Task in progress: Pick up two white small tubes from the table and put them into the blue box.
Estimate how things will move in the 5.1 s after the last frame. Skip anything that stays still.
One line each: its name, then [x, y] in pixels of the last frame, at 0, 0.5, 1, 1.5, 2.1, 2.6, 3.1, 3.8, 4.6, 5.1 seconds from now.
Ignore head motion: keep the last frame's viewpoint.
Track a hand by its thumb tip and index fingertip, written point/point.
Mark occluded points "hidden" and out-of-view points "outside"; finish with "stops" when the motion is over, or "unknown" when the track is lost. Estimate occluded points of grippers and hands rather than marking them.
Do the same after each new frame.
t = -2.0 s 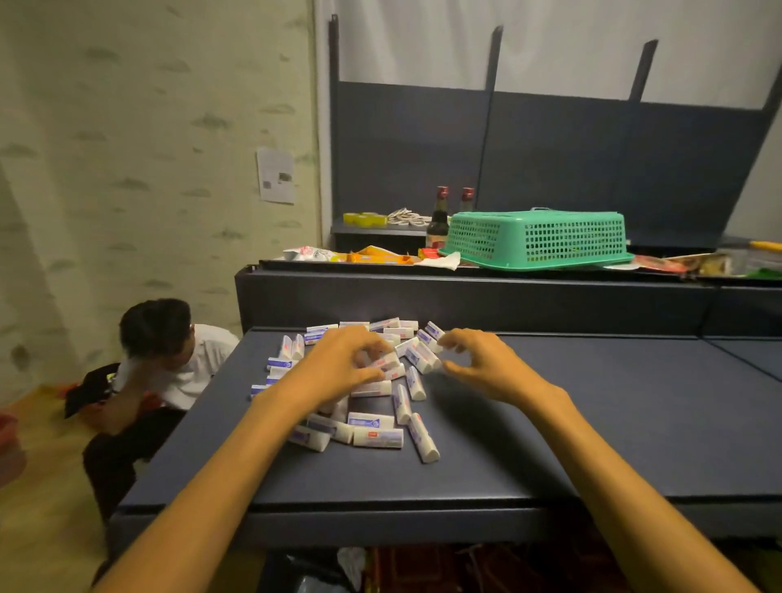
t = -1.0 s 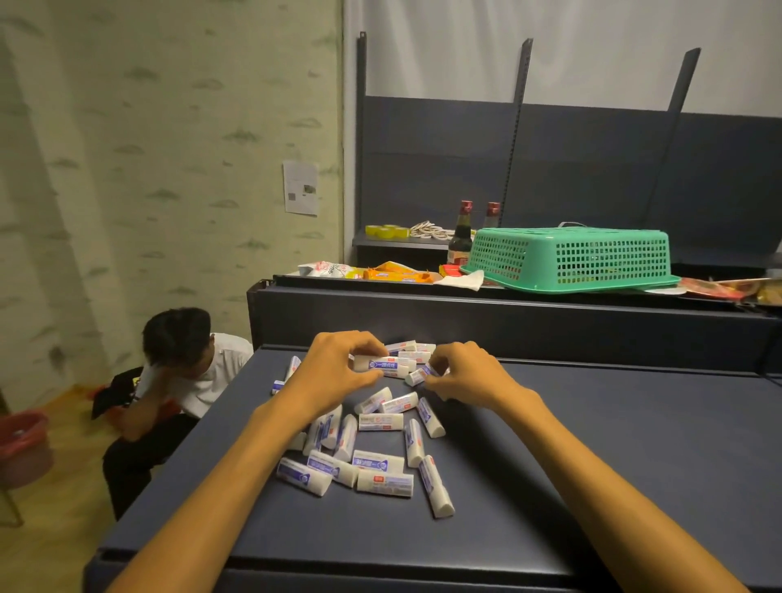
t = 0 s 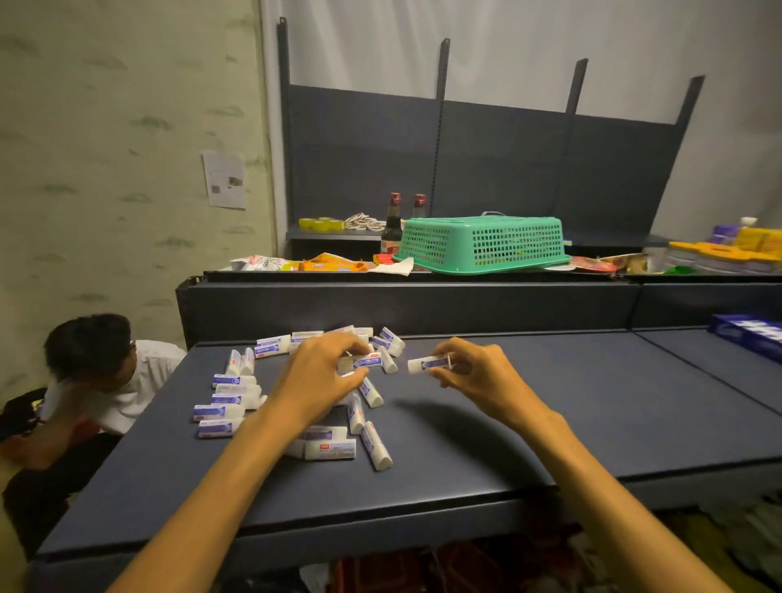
small white tube with blue label: [363, 361] [556, 384] outside outside outside outside outside outside outside outside
small white tube with blue label: [429, 363] [606, 388] outside outside outside outside outside outside outside outside
left hand: [366, 369]/[370, 349] [539, 389]/[535, 374] outside outside outside outside outside outside outside outside
right hand: [430, 375]/[434, 358] [610, 405]/[612, 383] outside outside outside outside outside outside outside outside

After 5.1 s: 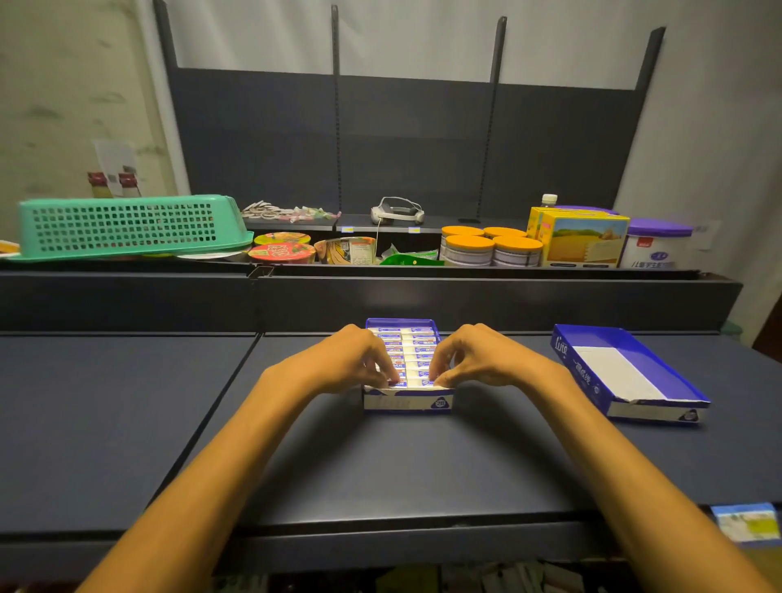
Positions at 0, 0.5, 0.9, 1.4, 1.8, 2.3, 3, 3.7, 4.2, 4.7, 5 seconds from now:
left hand: [388, 379]/[399, 370] [292, 371]/[284, 334] [92, 425]/[88, 371] outside outside outside outside outside outside outside outside
right hand: [433, 380]/[428, 368] [362, 367]/[358, 329] [173, 413]/[179, 357] outside outside outside outside outside outside outside outside

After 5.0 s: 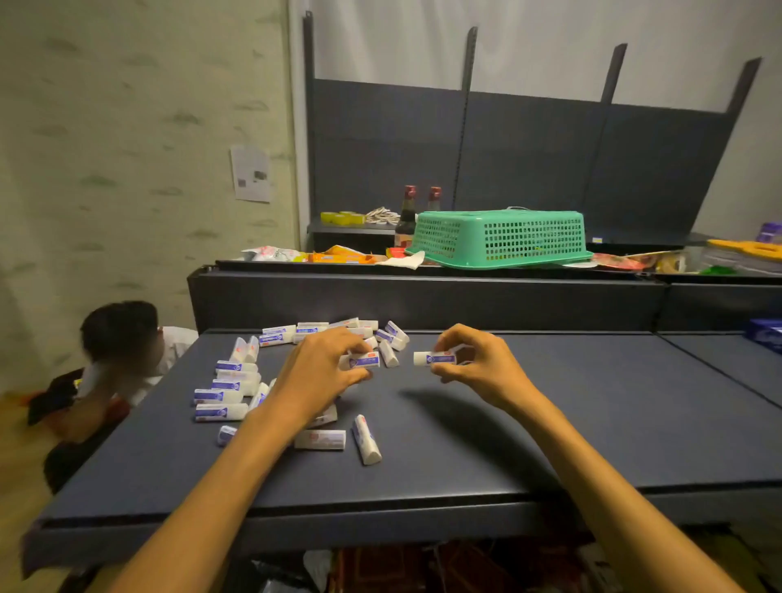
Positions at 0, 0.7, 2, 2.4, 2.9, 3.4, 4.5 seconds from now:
small white tube with blue label: [360, 361] [718, 406] outside outside outside outside outside
small white tube with blue label: [435, 358] outside outside outside outside outside outside
left hand: [372, 372]/[368, 351] [724, 424]/[720, 397] outside outside outside outside outside
right hand: [432, 369]/[437, 354] outside outside outside outside outside outside

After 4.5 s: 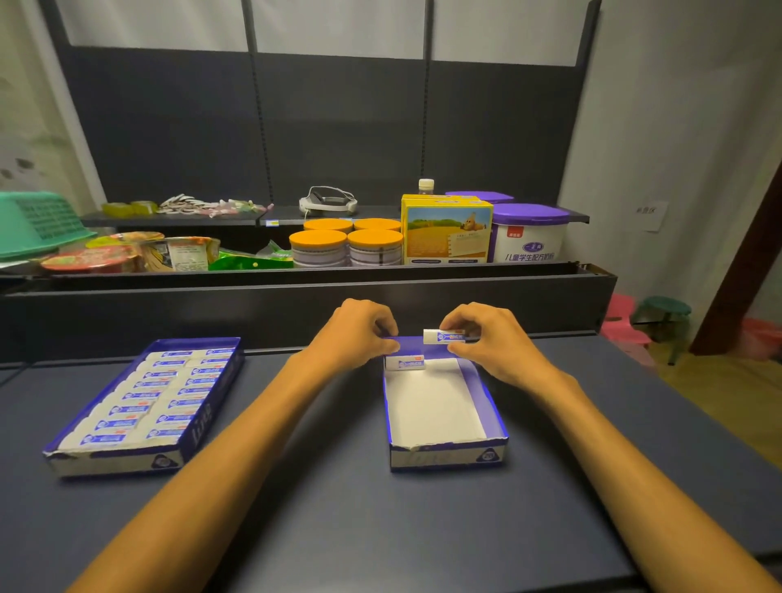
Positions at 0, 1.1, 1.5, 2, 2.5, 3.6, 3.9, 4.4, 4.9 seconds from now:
small white tube with blue label: [444, 336] [405, 370] [404, 371] [404, 371] [404, 371] hidden hidden hidden hidden
left hand: [399, 343]/[395, 331] [392, 365]/[383, 348] [380, 357]/[371, 334] [281, 378]/[271, 335] outside outside outside outside outside
right hand: [445, 346]/[443, 328] [407, 372]/[405, 360] [415, 352]/[413, 329] [372, 358]/[368, 323] outside outside outside outside outside

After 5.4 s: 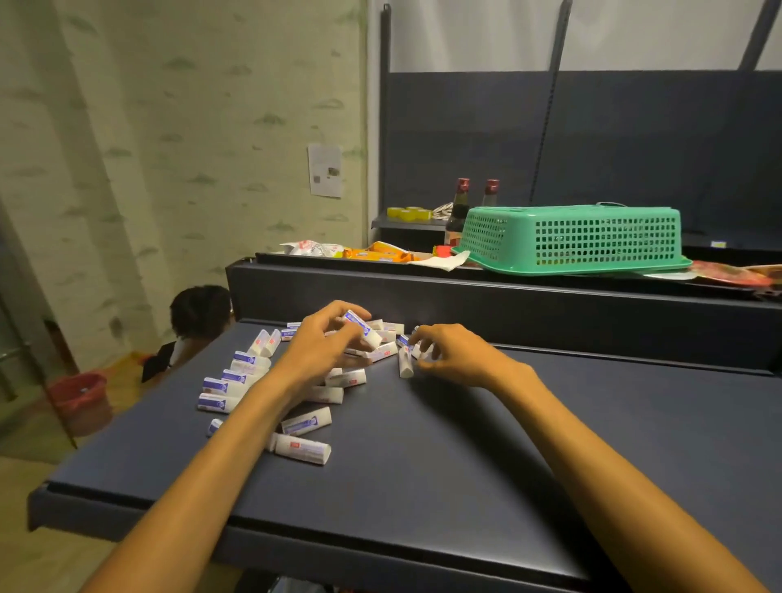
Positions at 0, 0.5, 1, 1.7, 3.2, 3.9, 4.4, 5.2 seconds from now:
small white tube with blue label: [360, 328] [345, 323] [335, 339] [387, 351] outside outside outside outside
small white tube with blue label: [406, 362] [406, 363] [399, 366] [466, 368] outside outside outside outside
left hand: [358, 329]/[372, 319] [345, 322]/[360, 310] [335, 351]/[345, 320] [382, 358]/[394, 339] outside outside outside outside
right hand: [414, 363]/[407, 342] [412, 363]/[397, 348] [403, 369]/[405, 358] [472, 380]/[469, 361] outside outside outside outside

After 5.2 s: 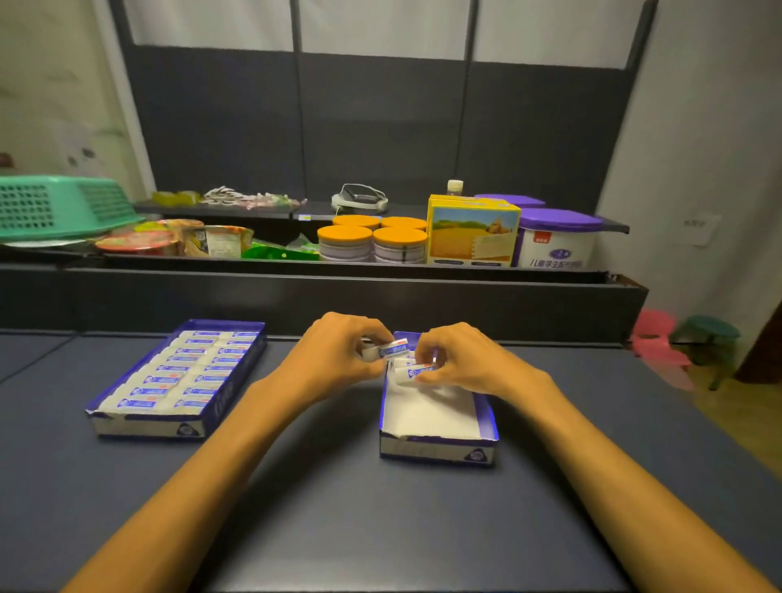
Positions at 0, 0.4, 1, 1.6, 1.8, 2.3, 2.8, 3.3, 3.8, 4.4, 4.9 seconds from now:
small white tube with blue label: [387, 350] [387, 359] [417, 355] [414, 386] [415, 385] [415, 384] [408, 387] [408, 387] hidden hidden hidden
left hand: [387, 363]/[393, 342] [387, 377]/[393, 352] [416, 366]/[425, 343] [416, 381]/[418, 364] [414, 381]/[415, 364] [416, 380]/[415, 362] [355, 347]/[348, 304] [114, 424]/[108, 363] outside outside outside
right hand: [414, 380]/[419, 367] [408, 379]/[412, 365] [445, 359]/[441, 338] [449, 363]/[445, 341] [449, 363]/[445, 340] [447, 359]/[441, 338] [424, 344]/[418, 307] [220, 408]/[216, 347] outside outside outside

